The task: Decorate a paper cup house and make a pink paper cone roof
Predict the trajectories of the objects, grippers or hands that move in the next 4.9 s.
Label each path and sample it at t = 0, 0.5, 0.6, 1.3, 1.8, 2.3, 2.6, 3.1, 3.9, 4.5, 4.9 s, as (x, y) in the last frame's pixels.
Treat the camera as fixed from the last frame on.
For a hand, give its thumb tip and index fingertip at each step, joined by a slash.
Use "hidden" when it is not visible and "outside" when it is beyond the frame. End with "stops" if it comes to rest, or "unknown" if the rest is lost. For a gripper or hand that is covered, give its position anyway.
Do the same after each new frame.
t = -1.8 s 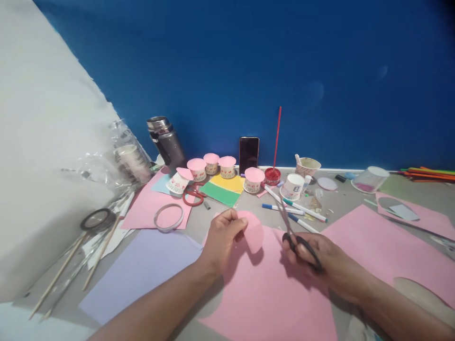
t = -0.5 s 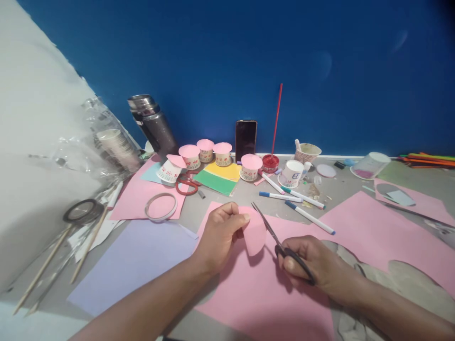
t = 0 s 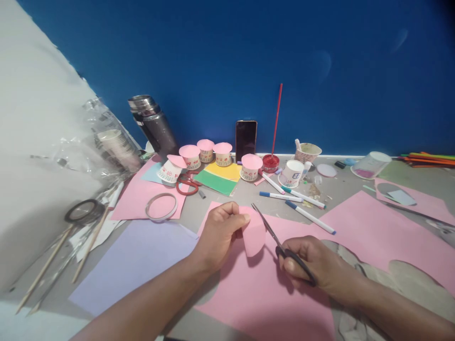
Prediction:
pink paper circle: (254, 234) (253, 235) (253, 234) (249, 236) (245, 238) (245, 241) (250, 244) (270, 236) (264, 239) (275, 247) (273, 250)
black-handled scissors: (279, 245) (279, 246) (279, 246) (279, 250) (279, 254) (279, 256) (280, 248) (289, 226) (282, 232) (294, 223) (293, 225)
left hand: (253, 218)/(235, 226) (253, 218)/(235, 226) (254, 219)/(235, 226) (252, 221)/(235, 225) (250, 224)/(233, 225) (252, 229)/(235, 228) (256, 233)/(240, 232) (270, 226)/(256, 231) (287, 247)/(272, 233) (276, 241)/(274, 238) (277, 233)/(267, 237)
right hand: (274, 270)/(291, 279) (276, 270)/(295, 276) (276, 271)/(294, 277) (275, 279)/(299, 278) (276, 283)/(297, 284) (277, 287)/(294, 289) (276, 275)/(294, 280) (278, 256)/(284, 252) (274, 258)/(281, 253) (280, 243)/(296, 245) (280, 246)/(295, 249)

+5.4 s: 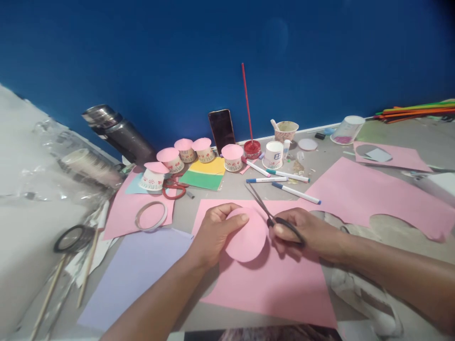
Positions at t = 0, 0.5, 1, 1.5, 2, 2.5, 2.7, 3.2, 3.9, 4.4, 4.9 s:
pink paper circle: (246, 235) (236, 231) (236, 232) (237, 232) (236, 232) (236, 232) (237, 232) (236, 232) (234, 233) (232, 229) (245, 224)
black-handled scissors: (270, 217) (272, 230) (270, 232) (270, 233) (270, 233) (270, 234) (270, 234) (270, 234) (271, 236) (272, 224) (272, 213)
left hand: (254, 216)/(247, 219) (238, 211)/(231, 220) (237, 211)/(233, 220) (239, 211)/(237, 218) (239, 210)/(237, 218) (240, 210)/(237, 218) (240, 210)/(237, 219) (240, 210)/(237, 218) (238, 212)/(237, 218) (236, 207)/(233, 213) (240, 205)/(230, 214)
right hand: (266, 233)/(281, 245) (273, 244)/(288, 259) (269, 254)/(288, 263) (267, 253)/(287, 262) (266, 254)/(287, 263) (266, 260)/(288, 262) (265, 261)/(287, 260) (265, 261)/(287, 261) (266, 263)/(290, 262) (265, 245)/(284, 252) (265, 232)/(278, 239)

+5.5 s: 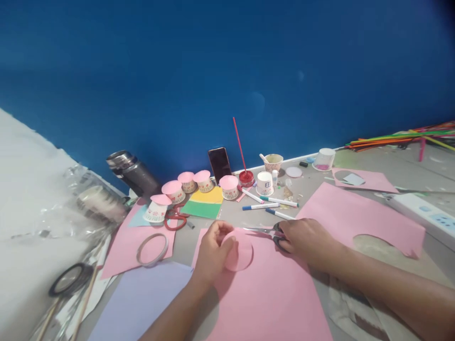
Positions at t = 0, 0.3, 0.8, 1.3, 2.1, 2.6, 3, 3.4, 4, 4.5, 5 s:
black-handled scissors: (272, 232) (269, 241) (270, 240) (269, 240) (285, 255) hidden hidden hidden hidden hidden hidden
smartphone: (220, 165) (220, 165) (218, 159) (219, 162) (272, 209) (270, 233) (271, 234) (275, 228) (275, 227) (278, 224) (279, 225)
left hand: (235, 238)/(230, 230) (223, 196)/(215, 187) (229, 154)/(200, 147) (221, 146)/(195, 137) (261, 182)/(253, 179) (247, 210)/(250, 217) (248, 210)/(250, 224) (255, 216)/(262, 226) (272, 233)/(270, 233) (234, 215)/(258, 227) (238, 217)/(257, 227)
right hand: (282, 238)/(285, 239) (284, 245)/(278, 242) (287, 251)/(280, 247) (286, 252)/(280, 247) (287, 206)/(260, 220) (275, 212)/(249, 241) (275, 217)/(254, 241) (291, 202)/(257, 229) (286, 205)/(255, 227) (289, 200)/(258, 223) (278, 207)/(257, 224)

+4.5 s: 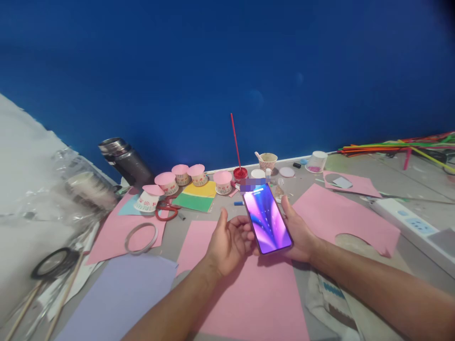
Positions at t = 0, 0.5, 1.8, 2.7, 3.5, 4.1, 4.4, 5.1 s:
left hand: (225, 208)/(247, 220) (228, 210)/(246, 220) (230, 208)/(244, 222) (233, 212)/(245, 223) (232, 213)/(244, 223) (232, 213)/(245, 223) (232, 213)/(243, 224) (231, 196)/(240, 201)
right hand: (279, 197)/(247, 216) (268, 202)/(246, 218) stops

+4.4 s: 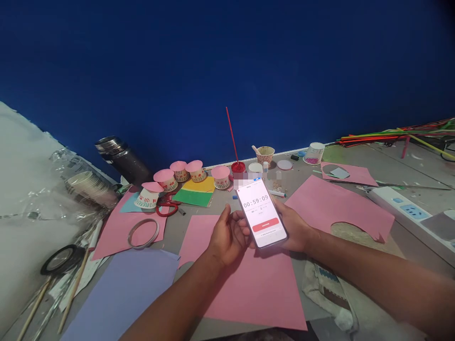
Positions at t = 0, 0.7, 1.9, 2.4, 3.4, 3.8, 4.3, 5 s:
pink paper circle: hidden hidden (221, 235) (221, 235) (221, 235) (221, 235) (222, 236) (230, 232)
smartphone: (262, 213) (261, 212) (197, 135) (212, 152) (215, 155) stops
left hand: (230, 206)/(240, 216) (228, 189)/(236, 195) (181, 112)/(182, 120) (201, 133)/(201, 134) (205, 138)/(206, 144) (195, 138)/(194, 149) (221, 246)/(218, 227) (227, 232)/(222, 218)
right hand: (261, 196)/(238, 213) (262, 196)/(240, 211) (273, 186)/(254, 198) (273, 185)/(256, 200) (274, 183)/(258, 204) (261, 195)/(254, 215) (265, 231)/(260, 229) (256, 223)/(256, 221)

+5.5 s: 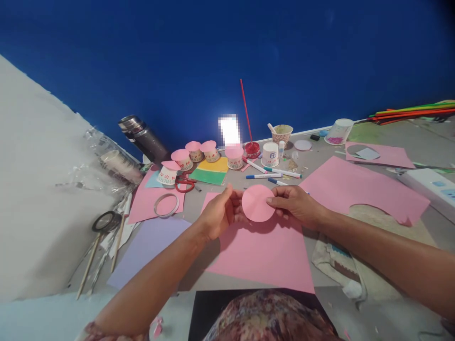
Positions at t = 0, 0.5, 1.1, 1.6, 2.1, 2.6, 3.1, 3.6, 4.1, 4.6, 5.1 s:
pink paper circle: (258, 204) (257, 200) (259, 204) (257, 197) (257, 202) (257, 206) (257, 203) (255, 210) (259, 214) (260, 218) (262, 224)
left hand: (239, 181)/(250, 198) (242, 187)/(258, 196) (256, 206)/(255, 201) (253, 200)/(252, 206) (249, 201)/(253, 205) (256, 207)/(251, 191) (251, 201)/(252, 201) (252, 203)/(252, 201) (256, 211)/(255, 208) (258, 213)/(257, 218) (261, 218)/(259, 222)
right hand: (263, 201)/(274, 207) (262, 199)/(270, 202) (263, 201)/(269, 203) (261, 200)/(272, 205) (262, 200)/(271, 205) (262, 208)/(270, 211) (268, 202)/(267, 205) (271, 214)/(254, 214) (264, 211)/(266, 218) (264, 215)/(267, 222) (266, 219)/(270, 225)

